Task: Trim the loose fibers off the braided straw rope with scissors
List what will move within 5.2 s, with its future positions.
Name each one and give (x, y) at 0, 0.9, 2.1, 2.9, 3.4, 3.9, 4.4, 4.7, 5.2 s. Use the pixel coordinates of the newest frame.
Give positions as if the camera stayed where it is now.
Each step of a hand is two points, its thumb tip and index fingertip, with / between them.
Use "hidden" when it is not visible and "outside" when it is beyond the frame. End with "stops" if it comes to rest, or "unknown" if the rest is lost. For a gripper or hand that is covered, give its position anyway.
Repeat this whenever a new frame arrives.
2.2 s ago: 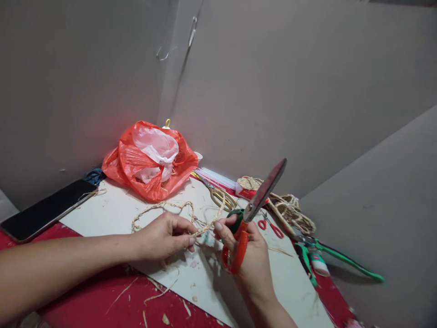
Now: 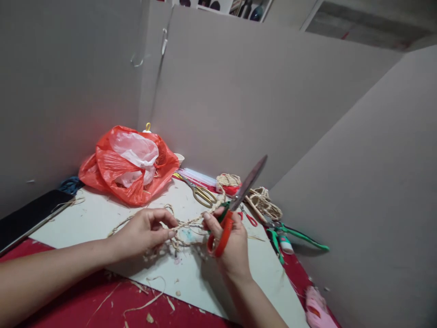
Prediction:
large scissors with red and green handles: (231, 208) (217, 208) (193, 220) (202, 218) (200, 218) (194, 218) (193, 219) (200, 216) (197, 216)
braided straw rope: (184, 226) (168, 221) (161, 216) (160, 214) (160, 213) (160, 214) (161, 214) stops
left hand: (178, 233)/(175, 229) (169, 210)/(174, 213) (160, 198)/(160, 207) (161, 201)/(156, 200) (163, 205)/(165, 197) (158, 203)/(164, 197) (159, 200)/(162, 195) (158, 194)/(155, 201) (160, 204)/(165, 189)
right hand: (206, 214)/(215, 214) (201, 216)/(207, 218) (191, 228)/(205, 231) (198, 224)/(208, 229) (196, 226)/(205, 224) (191, 226)/(204, 224) (192, 228)/(206, 230) (197, 224)/(208, 227) (195, 227)/(203, 223)

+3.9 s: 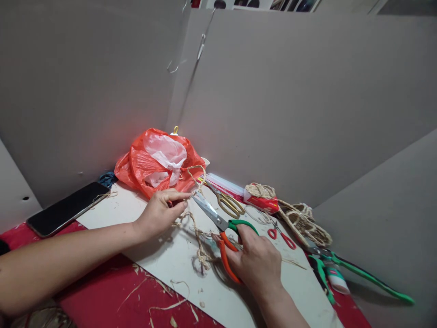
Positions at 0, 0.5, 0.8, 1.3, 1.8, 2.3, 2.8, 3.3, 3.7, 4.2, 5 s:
large scissors with red and green handles: (223, 226) (221, 226) (230, 225) (226, 224) (225, 226) (226, 224) (263, 214) (294, 219) (292, 218) (288, 219) (234, 227)
braided straw rope: (190, 217) (191, 217) (191, 215) (191, 214) (193, 215) (194, 216) (208, 232) (215, 236) (213, 238) (212, 242) (189, 219)
left hand: (190, 205)/(194, 199) (190, 203)/(193, 198) (190, 196)/(185, 202) (191, 206)/(195, 191) (193, 213)/(196, 195) (193, 214)/(197, 194) (201, 240)/(213, 228) (205, 244)/(210, 245) (207, 246)/(206, 253) (208, 252)/(211, 253) (197, 208)/(195, 208)
right hand: (220, 235)/(233, 235) (221, 237)/(236, 242) (227, 233)/(238, 239) (223, 236)/(232, 234) (223, 237)/(232, 236) (224, 235)/(237, 242) (231, 226)/(233, 224) (250, 222)/(261, 223) (250, 222)/(260, 223) (246, 224)/(256, 224) (223, 234)/(234, 235)

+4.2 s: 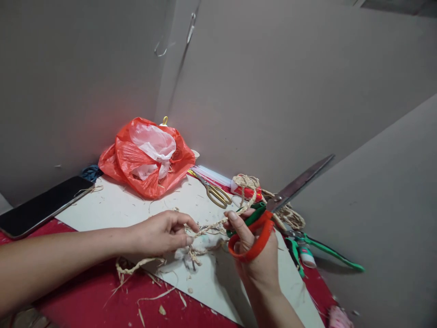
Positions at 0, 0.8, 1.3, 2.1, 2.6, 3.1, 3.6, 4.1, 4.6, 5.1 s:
large scissors with red and green handles: (270, 207) (221, 217) (212, 217) (210, 221) (210, 220) (210, 220) (217, 218) (215, 217) (210, 217) (210, 218)
braided straw rope: (199, 232) (177, 211) (176, 211) (178, 216) (176, 217) (176, 217) (176, 212) (176, 211) (182, 218) (177, 214)
left hand: (195, 243)/(199, 243) (185, 200)/(183, 200) (182, 196)/(183, 192) (182, 200)/(176, 200) (182, 201)/(180, 200) (181, 200)/(179, 199) (182, 196)/(177, 193) (178, 193)/(178, 190) (184, 202)/(183, 200) (182, 195)/(179, 194)
right hand: (231, 214)/(241, 213) (210, 224)/(221, 224) (214, 231)/(218, 226) (209, 231)/(219, 228) (207, 232)/(220, 231) (209, 231)/(222, 233) (212, 227)/(223, 228) (211, 228)/(220, 225) stops

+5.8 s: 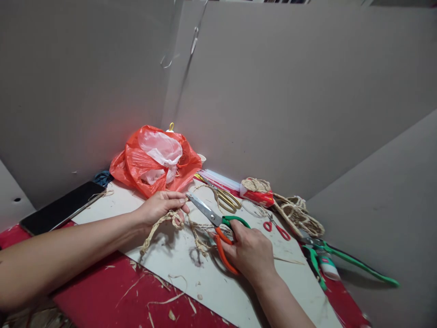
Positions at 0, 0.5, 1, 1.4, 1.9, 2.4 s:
large scissors with red and green handles: (218, 222) (216, 222) (235, 218) (239, 215) (241, 210) (228, 210)
braided straw rope: (186, 220) (187, 217) (203, 236) (208, 241) (212, 231) (202, 236)
left hand: (190, 203)/(187, 202) (189, 202)/(187, 200) (198, 241)/(208, 242) (206, 246)/(208, 251) (199, 205)/(198, 204) (167, 162)/(159, 167)
right hand: (215, 232)/(230, 232) (214, 233)/(229, 236) (210, 224)/(217, 226) (221, 216)/(226, 218) (229, 212)/(230, 214) (220, 219)/(222, 219)

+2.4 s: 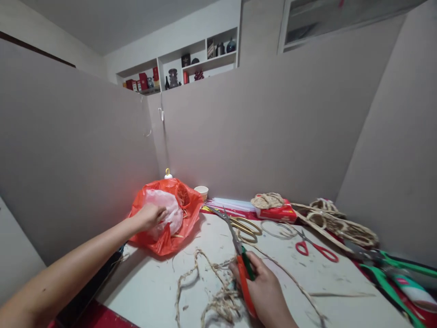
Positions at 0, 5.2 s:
braided straw rope: (222, 290) (230, 286)
red plastic bag with white lining: (166, 216) (156, 213)

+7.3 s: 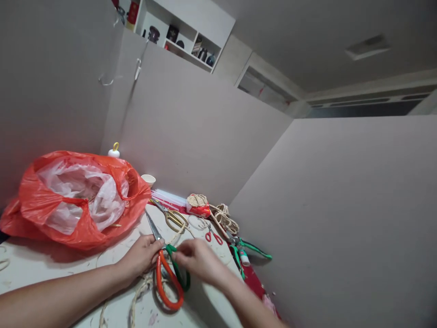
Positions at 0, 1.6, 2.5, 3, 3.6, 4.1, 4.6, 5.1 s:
braided straw rope: (150, 275) (179, 246) hidden hidden (188, 245) stops
small woven straw sandal: hidden (211, 163) (224, 173) (236, 177) (242, 181) (235, 178) (237, 178) (242, 180)
left hand: (170, 238)/(160, 253) (173, 248)/(162, 264) unknown

